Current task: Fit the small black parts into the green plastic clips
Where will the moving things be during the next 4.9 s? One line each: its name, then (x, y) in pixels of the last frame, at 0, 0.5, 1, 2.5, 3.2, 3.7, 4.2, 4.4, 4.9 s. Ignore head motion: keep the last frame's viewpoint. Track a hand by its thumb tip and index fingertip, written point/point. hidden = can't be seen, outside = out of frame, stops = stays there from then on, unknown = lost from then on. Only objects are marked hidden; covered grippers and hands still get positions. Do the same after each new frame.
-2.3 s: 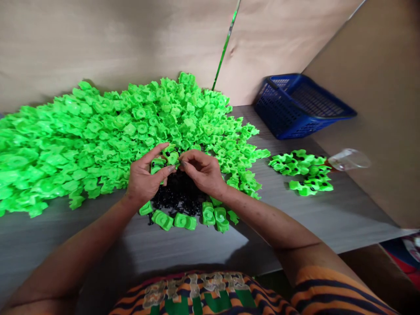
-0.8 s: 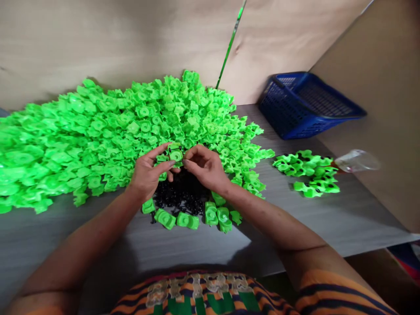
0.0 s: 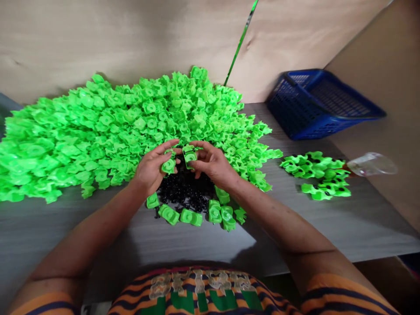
green plastic clip: (190, 155) (216, 130) hidden (313, 149) stops
green plastic clip: (169, 164) (168, 157) (174, 161) (179, 157) (185, 160) (185, 157) (185, 156) (184, 155) (183, 148)
left hand: (175, 153)/(178, 142) (175, 150)/(171, 144) (177, 156)/(177, 148) (179, 156)/(178, 142) (183, 174)/(187, 144) (189, 169)/(186, 143) (190, 169)/(185, 142) (188, 166)/(184, 141) (187, 157)/(182, 132)
right hand: (186, 163)/(187, 145) (214, 140)/(215, 122) (322, 155)/(323, 152) (197, 163)/(196, 169) (193, 169)/(188, 175) (191, 169)/(185, 174) (192, 168)/(185, 172) (191, 167)/(184, 171) (189, 156)/(192, 159)

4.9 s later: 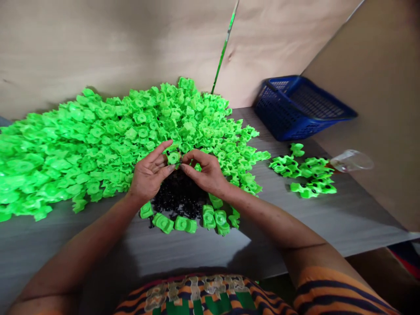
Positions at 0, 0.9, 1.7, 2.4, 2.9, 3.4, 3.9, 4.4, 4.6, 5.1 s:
green plastic clip: (173, 156) (176, 118) (178, 122) (179, 121) (177, 122) (178, 121) (180, 125) (205, 106) (232, 113) hidden
left hand: (177, 165)/(172, 141) (181, 124)/(174, 103) (181, 130)/(175, 102) (180, 131)/(175, 103) (180, 129)/(175, 106) (179, 130)/(173, 108) (179, 128)/(174, 109) (169, 159)/(173, 153) (170, 167)/(175, 157) (173, 160)/(174, 156)
right hand: (180, 164)/(183, 166) (180, 125)/(182, 130) (186, 129)/(185, 133) (188, 129)/(188, 138) (184, 132)/(185, 136) (179, 127)/(183, 126) (174, 132)/(184, 137) (198, 116)/(206, 114) (231, 124)/(236, 119) (292, 141)/(316, 155)

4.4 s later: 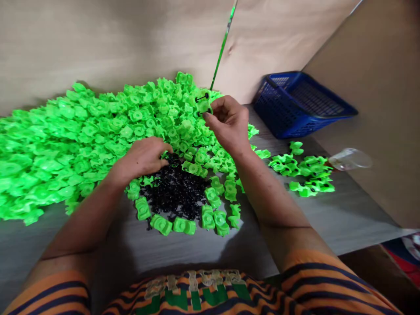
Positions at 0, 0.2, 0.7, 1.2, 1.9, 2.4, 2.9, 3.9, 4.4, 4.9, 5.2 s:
green plastic clip: (203, 103) (231, 111) hidden hidden hidden hidden hidden hidden hidden hidden hidden
green plastic clip: hidden hidden hidden hidden (184, 138) (191, 142) (188, 147) (188, 148) (185, 148) (185, 139) (186, 143)
small black part: hidden hidden hidden hidden (176, 127) (188, 137) (184, 144) hidden hidden (192, 129) (191, 130)
left hand: (166, 159)/(171, 152) (168, 167)/(173, 156) (171, 159)/(172, 155) (163, 147)/(168, 138) (179, 138)/(179, 129) (194, 152)/(186, 141) (195, 153)/(189, 149) (198, 151)/(186, 140) (198, 151)/(189, 143) (189, 144)/(186, 130) (188, 147)/(190, 132)
right hand: (196, 114)/(205, 112) (231, 121)/(236, 117) (292, 139)/(316, 153) (191, 175)/(188, 161) (184, 142)/(179, 131) (183, 137)/(188, 135) (182, 142)/(185, 138) (193, 143)/(183, 145) (191, 147)/(184, 151) (193, 135)/(193, 134) (191, 138)/(185, 143)

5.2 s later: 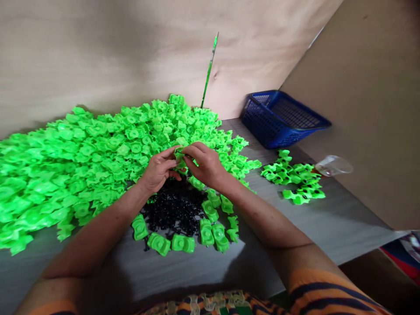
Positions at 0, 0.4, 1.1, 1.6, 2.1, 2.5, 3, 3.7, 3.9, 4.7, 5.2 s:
green plastic clip: (180, 158) (180, 159) (178, 156) (178, 156) (179, 157) (178, 157) (176, 158) (170, 149) (167, 152) (174, 159) (175, 159)
small black part: (184, 147) (182, 148) (180, 151) hidden hidden hidden hidden (169, 145) (166, 144) hidden hidden
left hand: (182, 162)/(183, 148) (181, 158)/(185, 150) (181, 147)/(181, 148) (182, 148)/(181, 148) (182, 148)/(182, 148) (183, 148)/(181, 148) (179, 149)/(181, 149) (176, 146)/(169, 147) (167, 147)/(170, 145) (175, 156)/(180, 150) (175, 155)/(180, 150)
right hand: (184, 154)/(179, 158) (184, 155)/(179, 160) (182, 153)/(181, 150) (181, 151)/(185, 153) (184, 152)/(184, 155) (184, 152)/(185, 156) (182, 154)/(184, 159) (185, 146)/(187, 148) (184, 153)/(184, 153) (177, 159)/(177, 159) (177, 157)/(179, 156)

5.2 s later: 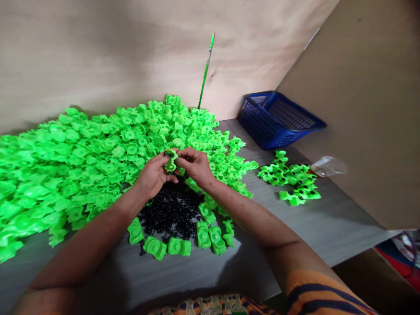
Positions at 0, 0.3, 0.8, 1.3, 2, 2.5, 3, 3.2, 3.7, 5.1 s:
green plastic clip: (171, 161) (172, 162) (171, 162) (169, 161) (165, 155) (169, 153) (171, 153) (171, 152) (171, 150) (193, 131)
left hand: (171, 157)/(176, 152) (176, 158)/(180, 154) (175, 158)/(177, 156) (173, 157)/(176, 155) (170, 152)/(166, 141) (172, 169)/(166, 141) (172, 166)/(168, 141) (176, 159)/(169, 142) (176, 157)/(170, 138) (161, 184)/(163, 175)
right hand: (173, 158)/(175, 158) (174, 163)/(179, 163) (175, 160)/(175, 160) (178, 157)/(179, 159) (186, 151)/(188, 155) (176, 157)/(180, 162) (178, 158)/(180, 164) (178, 158)/(180, 163) (177, 156)/(177, 162) (190, 136)/(198, 139)

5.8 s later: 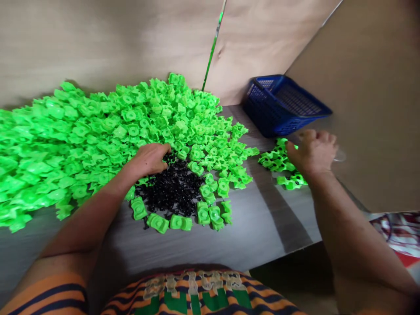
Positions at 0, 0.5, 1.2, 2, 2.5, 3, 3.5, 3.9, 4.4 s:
green plastic clip: hidden hidden (166, 159) (176, 151) (169, 145) (180, 147) (181, 150) stops
small black part: hidden hidden hidden (180, 155) (179, 155) (183, 146) stops
left hand: (162, 162)/(168, 152) (163, 160)/(171, 152) (155, 160)/(162, 155) (177, 156)/(179, 147) (173, 154)/(174, 141) (183, 152)/(187, 138) (185, 150)/(188, 141) (183, 147)/(187, 140) (183, 145)/(187, 139)
right hand: (280, 140)/(299, 142) (182, 156)/(176, 155) (183, 156)/(181, 156) (176, 155)/(179, 154) (181, 158)/(180, 158) (183, 147)/(185, 146) stops

